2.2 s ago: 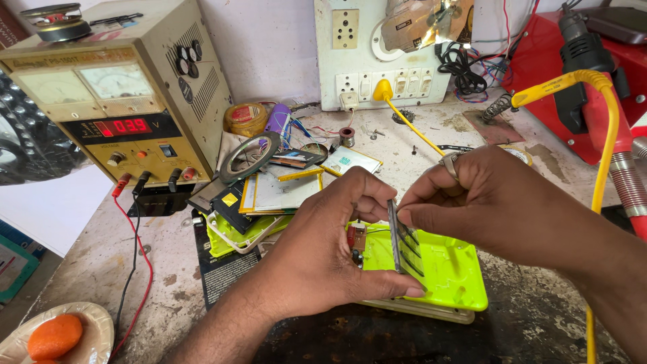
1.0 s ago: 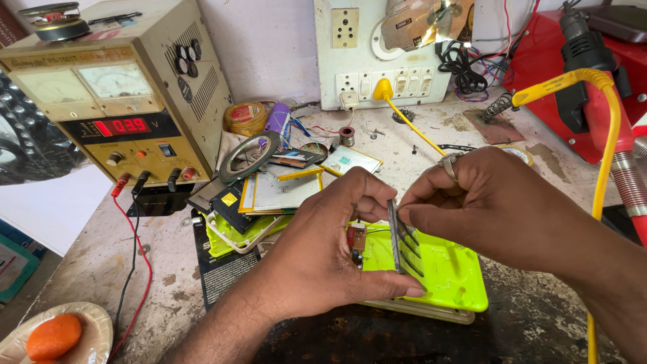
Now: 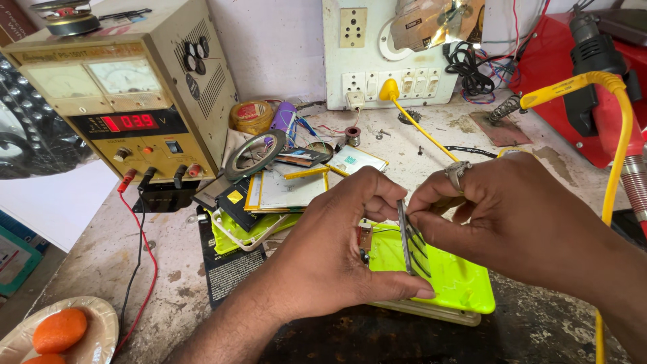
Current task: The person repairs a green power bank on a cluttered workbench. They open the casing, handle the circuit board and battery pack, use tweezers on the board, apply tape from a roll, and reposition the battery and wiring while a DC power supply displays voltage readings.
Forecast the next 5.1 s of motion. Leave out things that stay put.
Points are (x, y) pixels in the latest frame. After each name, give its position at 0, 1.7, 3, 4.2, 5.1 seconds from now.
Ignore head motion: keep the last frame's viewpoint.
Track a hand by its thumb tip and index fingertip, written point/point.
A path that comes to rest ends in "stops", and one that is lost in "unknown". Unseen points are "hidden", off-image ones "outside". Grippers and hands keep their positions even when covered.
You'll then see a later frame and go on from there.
flat silver battery pack: (409, 241) (404, 233) (406, 215) (412, 221) (403, 206)
left hand: (421, 293)/(398, 205) (393, 268)/(396, 184) (417, 260)/(398, 166) (428, 281)/(394, 147) (422, 266)/(381, 133)

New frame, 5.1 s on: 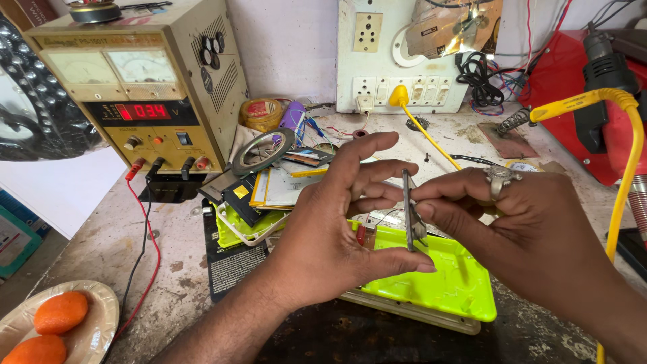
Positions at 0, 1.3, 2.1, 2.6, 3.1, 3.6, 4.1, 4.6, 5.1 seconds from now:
flat silver battery pack: (409, 211) (411, 212) (416, 217) (416, 221) (415, 222) (416, 225) (415, 220) (419, 210) (405, 192)
left hand: (425, 272)/(392, 138) (428, 271)/(390, 139) (432, 277)/(419, 157) (430, 275)/(418, 186) (429, 276)/(418, 200) (422, 274)/(413, 181) (430, 271)/(422, 202) (429, 260)/(412, 202) (407, 242)/(371, 137)
right hand: (432, 217)/(437, 214) (439, 220)/(481, 247) (435, 220)/(435, 221) (439, 224)/(439, 218) (427, 222)/(424, 215) (432, 232)/(440, 223) (436, 215)/(427, 213) (451, 207)/(446, 212) (502, 346)/(517, 343)

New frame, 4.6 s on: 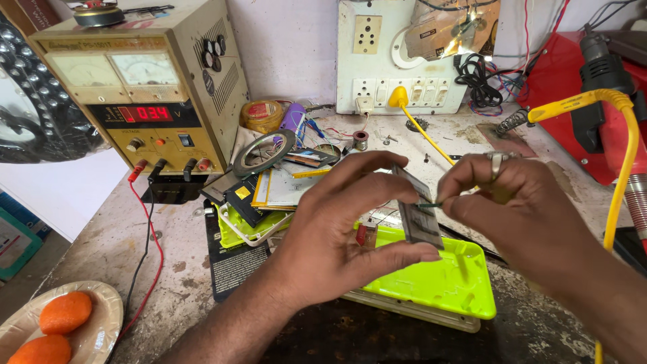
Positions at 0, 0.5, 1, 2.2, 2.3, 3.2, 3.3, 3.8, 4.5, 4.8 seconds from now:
flat silver battery pack: (419, 210) (404, 193) (413, 201) (406, 198) (409, 201) (413, 209) stops
left hand: (429, 259)/(412, 202) (407, 242)/(372, 138) (416, 259)/(383, 145) (424, 255)/(381, 145) (428, 256)/(384, 145) (432, 259)/(402, 147) (424, 260)/(394, 151) (427, 264)/(406, 153) (431, 265)/(388, 152) (428, 265)/(392, 146)
right hand: (450, 207)/(445, 212) (501, 344)/(516, 341) outside (438, 235)/(434, 223) (440, 236)/(432, 230) (442, 238)/(437, 229) (443, 238)/(438, 230) (439, 240)/(443, 242) (438, 245)/(446, 236) (443, 245)/(487, 256)

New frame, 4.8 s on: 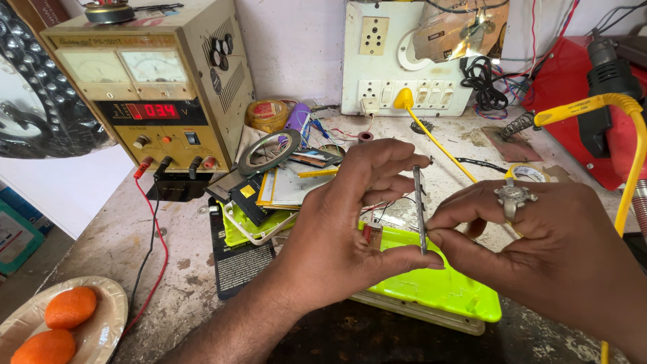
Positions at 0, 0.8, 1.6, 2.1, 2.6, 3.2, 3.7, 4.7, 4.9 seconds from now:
left hand: (435, 266)/(400, 147) (434, 268)/(399, 154) (432, 268)/(425, 198) (437, 263)/(420, 201) (436, 270)/(421, 202) (436, 271)/(423, 202) (436, 272)/(426, 207) (431, 255)/(424, 193) (434, 259)/(428, 196)
right hand: (448, 247)/(493, 258) (451, 244)/(475, 261) (444, 241)/(442, 234) (449, 239)/(449, 233) (445, 241)/(444, 228) (446, 242)/(446, 235) (445, 242)/(444, 234) (448, 235)/(452, 230) (447, 236)/(444, 229)

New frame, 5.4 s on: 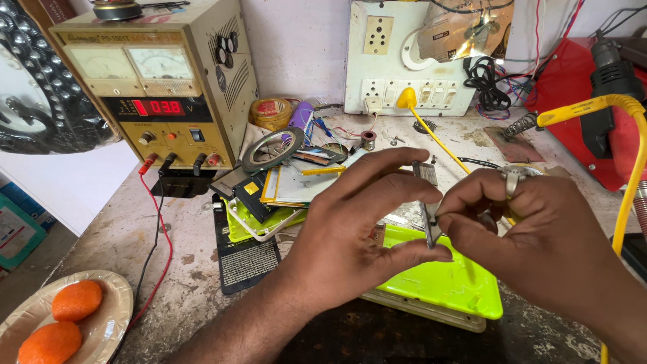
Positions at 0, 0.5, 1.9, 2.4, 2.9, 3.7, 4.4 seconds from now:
flat silver battery pack: (427, 208) (409, 178) (431, 219) (454, 230) (433, 260) (425, 266) (420, 268)
left hand: (441, 260)/(435, 196) (416, 233)/(412, 206) (448, 280)/(385, 108) (429, 282)/(420, 154) (412, 296)/(415, 176) (398, 292)/(413, 199) (400, 294)/(414, 201)
right hand: (449, 228)/(450, 226) (491, 252)/(498, 266) (438, 266)/(426, 189) (474, 269)/(448, 201) (476, 296)/(456, 227) (468, 248)/(455, 232) (464, 273)/(443, 242)

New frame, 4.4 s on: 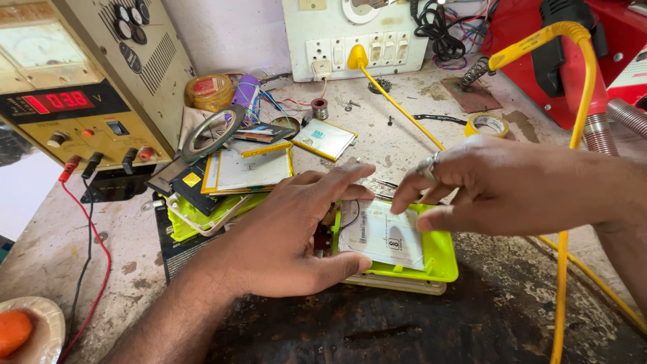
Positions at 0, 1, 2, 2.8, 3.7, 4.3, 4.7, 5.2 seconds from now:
flat silver battery pack: (381, 235) (384, 235) (387, 231) (386, 243) (390, 240) (373, 192) (359, 188) (359, 185)
green power bank casing with circuit board: (382, 245) (380, 243) (372, 240) (371, 248) (382, 242) (367, 179) (352, 174) (352, 172)
left hand: (361, 265)/(367, 166) (362, 287)/(356, 142) (326, 202)/(334, 193) (342, 287)/(310, 167) (350, 270)/(318, 194) (363, 187)/(341, 134) (355, 182)/(345, 141) (355, 180)/(339, 143)
right hand: (426, 233)/(405, 204) (417, 287)/(387, 233) (414, 280)/(392, 220) (411, 252)/(405, 196) (391, 241)/(380, 209) (383, 192)/(378, 144) (371, 190)/(366, 143) (368, 187)/(363, 149)

